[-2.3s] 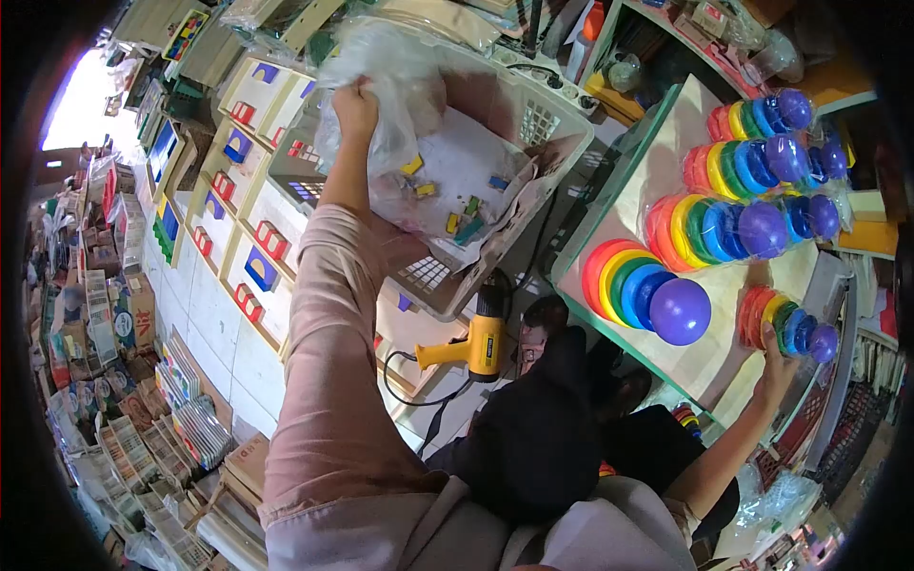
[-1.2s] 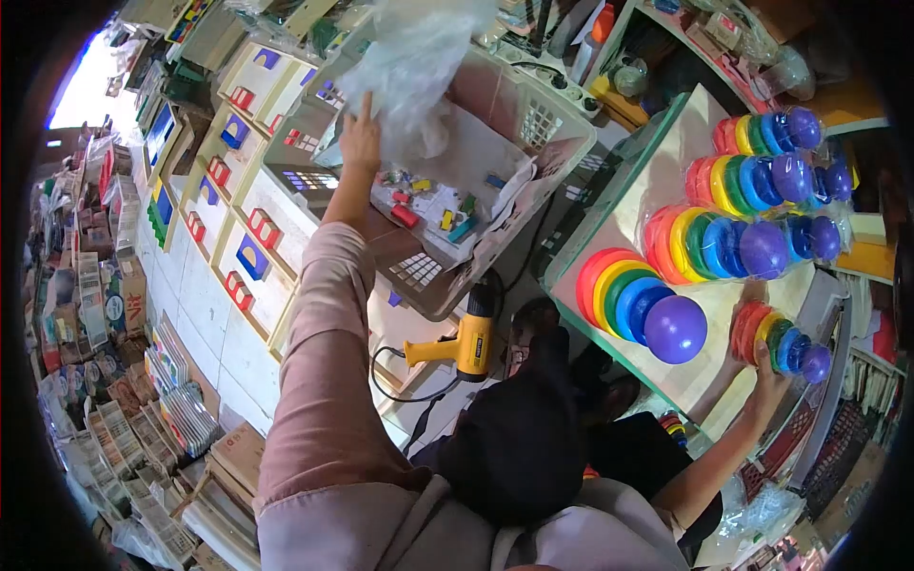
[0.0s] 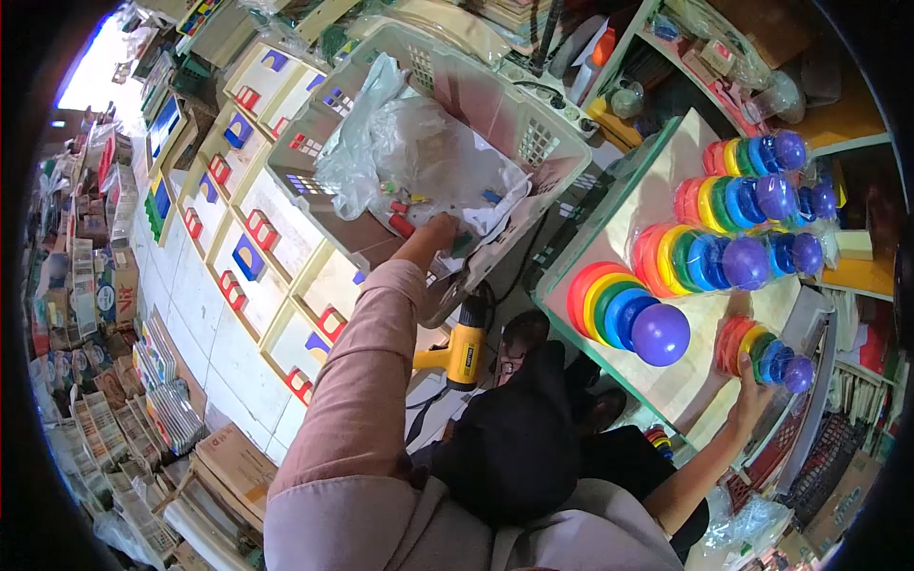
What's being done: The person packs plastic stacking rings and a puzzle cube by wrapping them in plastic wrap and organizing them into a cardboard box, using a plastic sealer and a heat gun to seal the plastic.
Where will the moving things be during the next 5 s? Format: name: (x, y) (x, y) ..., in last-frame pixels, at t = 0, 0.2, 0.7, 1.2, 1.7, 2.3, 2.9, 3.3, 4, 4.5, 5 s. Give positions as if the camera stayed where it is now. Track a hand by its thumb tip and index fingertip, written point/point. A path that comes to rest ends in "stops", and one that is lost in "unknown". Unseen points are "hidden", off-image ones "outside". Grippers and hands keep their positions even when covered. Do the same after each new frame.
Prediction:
handful of small colored blocks: (465, 210) (468, 205) (473, 195) (482, 449) (648, 500) (624, 420) (648, 407) (500, 361) (419, 209) stops
left hand: (442, 251)/(450, 233) (446, 246)/(448, 234) (485, 210)/(488, 198) (508, 488)/(532, 448) outside/(667, 568) (650, 505)/(676, 469) (639, 523)/(671, 489) (467, 535)/(484, 488) (463, 366)/(458, 299) (470, 438)/(479, 411) (506, 480)/(512, 409)
right hand: (744, 357)/(766, 346) (745, 358)/(771, 349) (753, 370)/(778, 359) (414, 546)/(445, 537) outside/(671, 552) (670, 502)/(674, 463) (695, 480)/(690, 469) (428, 565)/(516, 536) outside (666, 487)/(651, 469) (650, 532)/(649, 500)

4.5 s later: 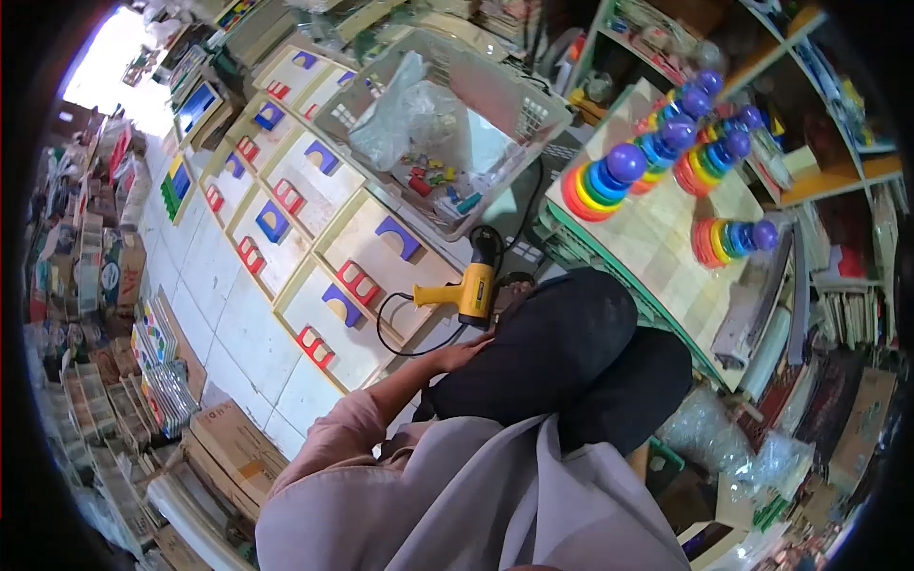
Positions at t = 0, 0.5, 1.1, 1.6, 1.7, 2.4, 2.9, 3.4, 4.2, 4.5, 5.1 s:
plastic-wrapped rainbow stacking ring toy: (730, 240) (730, 240) (730, 240) (733, 238) (733, 236) (709, 329) (700, 340) (744, 325) stops
gray plastic sealer with lever: (757, 297) (757, 297) (757, 297) (757, 297) (757, 297) (757, 297) (757, 297) (765, 298) (775, 302) (771, 296) (765, 293)
left hand: (487, 350)/(494, 332) (537, 305)/(533, 250) (625, 361)/(657, 337) (679, 356)/(696, 338) (678, 353)/(695, 335) (683, 375)/(707, 308) (689, 355)/(698, 327) (740, 334)/(735, 318) (749, 335)/(739, 314) (749, 336)/(735, 309) (725, 354)/(734, 312)
right hand: (682, 385)/(663, 375) (681, 407)/(669, 381) (712, 446)/(739, 413) (714, 239)/(754, 240) (714, 239)/(750, 240) (713, 372)/(762, 305) (753, 335)/(752, 331) (774, 313)/(773, 311) (799, 323)/(784, 337) (788, 325)/(779, 335) (828, 371)/(841, 358)

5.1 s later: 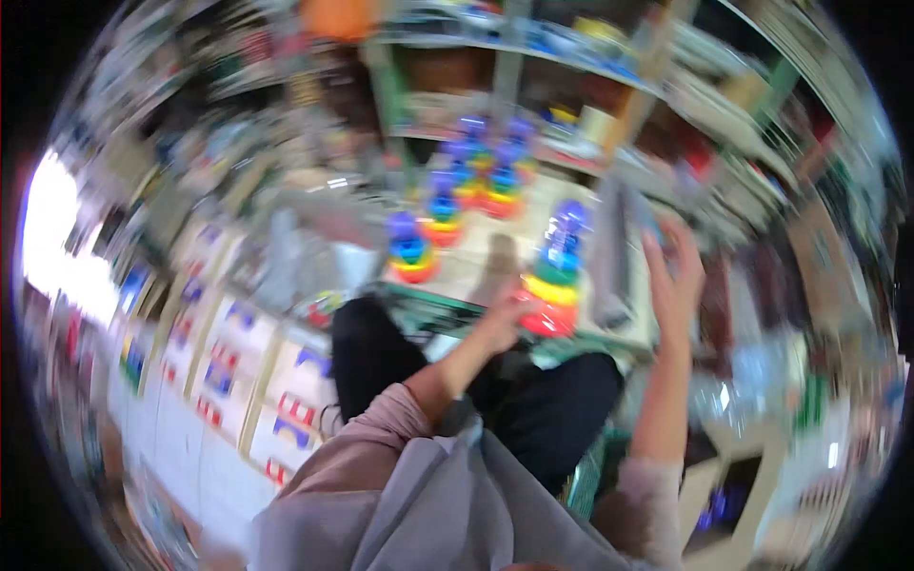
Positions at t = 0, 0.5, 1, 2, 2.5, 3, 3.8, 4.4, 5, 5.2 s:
plastic-wrapped rainbow stacking ring toy: (557, 271) (336, 374) (257, 402) (290, 281) (308, 487) (341, 466) (340, 485) hidden hidden hidden
left hand: (540, 306)/(542, 273) (361, 429)/(336, 340) (287, 402)/(267, 390) (320, 286)/(301, 276) (331, 481)/(308, 488) (359, 474)/(331, 469) (298, 496)/(292, 491) (459, 303)/(456, 289) (560, 359)/(569, 350) (598, 413)/(612, 407)
right hand: (646, 241)/(663, 222) (385, 406)/(380, 343) (386, 363)/(398, 301) (572, 336)/(589, 324) (524, 305)/(534, 281) (513, 316)/(524, 279) (680, 385)/(697, 369) (673, 436)/(688, 430) (605, 529)/(649, 516) (602, 530)/(651, 499)

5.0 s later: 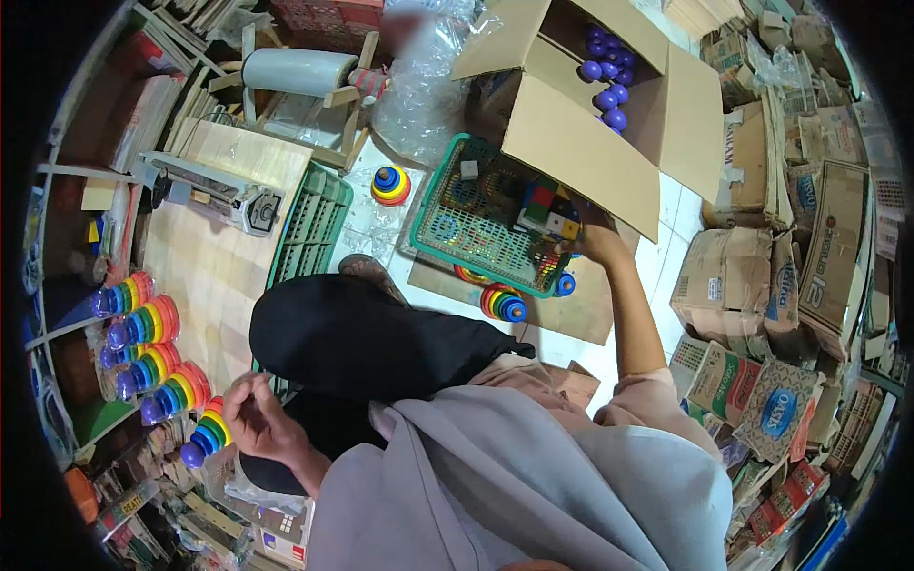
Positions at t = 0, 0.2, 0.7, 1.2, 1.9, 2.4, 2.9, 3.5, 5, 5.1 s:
multicolored puzzle cube: (550, 211) (550, 211) (555, 212) (555, 219) (504, 212) (157, 375) (212, 317) (216, 312) (217, 305) (217, 305)
left hand: (256, 386)/(243, 381) (312, 369)/(296, 366) (516, 232)/(525, 191) (536, 225)/(543, 185) (476, 228)/(488, 179) (192, 395)/(114, 357) (234, 333)/(194, 318) (238, 345)/(196, 325) (240, 331)/(188, 320) (241, 331)/(190, 324)
right hand: (561, 249)/(569, 187) (561, 252)/(545, 178) (559, 252)/(567, 200) (555, 238)/(558, 215) (500, 236)/(515, 186) (201, 346)/(125, 331) (246, 311)/(199, 300) (251, 305)/(198, 281) (243, 306)/(189, 287) (246, 305)/(194, 274)

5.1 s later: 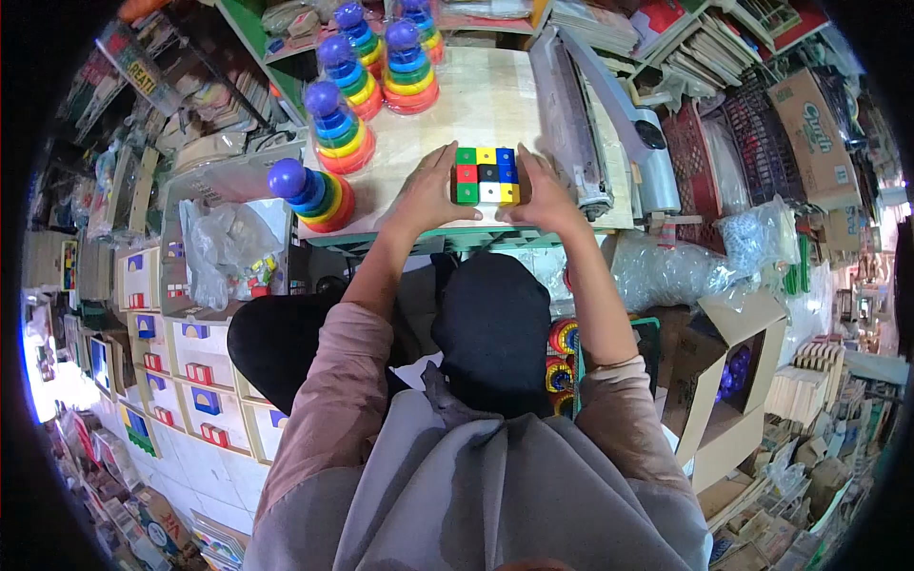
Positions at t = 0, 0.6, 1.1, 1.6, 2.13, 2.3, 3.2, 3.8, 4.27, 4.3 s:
left hand: (474, 215)/(455, 144) (477, 213)/(464, 157) (505, 201)/(500, 150) (507, 213)/(514, 168) (498, 201)/(492, 156) (493, 199)/(489, 156) (485, 198)/(479, 156) (478, 197)/(470, 158) stops
right hand: (506, 215)/(520, 145) (500, 210)/(494, 174) (534, 306)/(517, 291) (621, 392)/(623, 382) (636, 373)/(643, 370) (639, 383)/(651, 371) (649, 398)/(663, 387) (641, 399)/(646, 395) (625, 395)/(641, 383) (623, 396)/(640, 383)

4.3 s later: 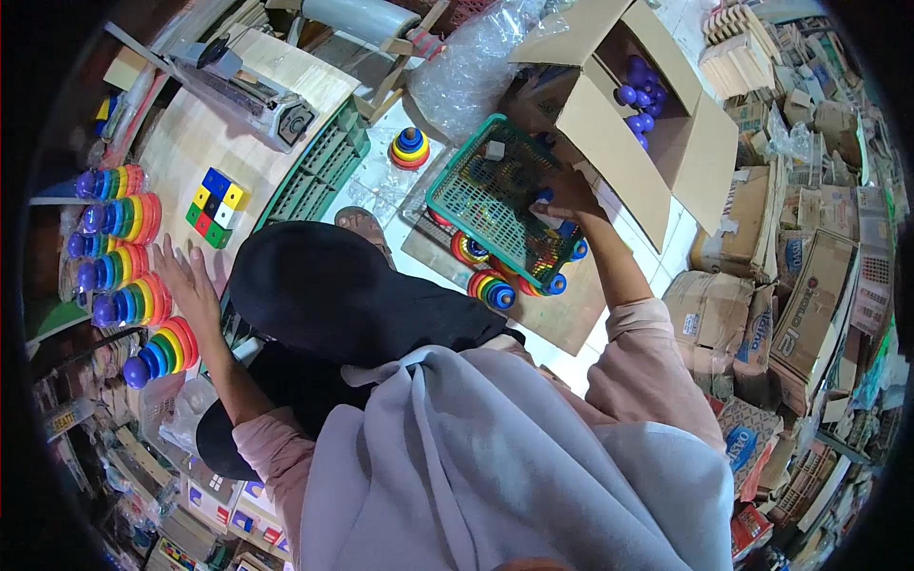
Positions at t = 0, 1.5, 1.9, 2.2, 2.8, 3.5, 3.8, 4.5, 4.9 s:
left hand: (192, 248)/(167, 234) (312, 277)/(313, 263) (220, 248)/(201, 239) (236, 229)/(201, 220) (199, 240)/(174, 220) (332, 273)/(282, 237) (318, 254)/(269, 230) (135, 248)/(130, 232) (159, 231)/(154, 218)
right hand: (536, 208)/(541, 182) (375, 232)/(371, 243) (234, 182)/(221, 154) (257, 248)/(242, 228) (239, 219)/(251, 230) (284, 230)/(277, 235) (306, 182)/(294, 194) (227, 231)/(170, 201) (271, 122)/(273, 115)

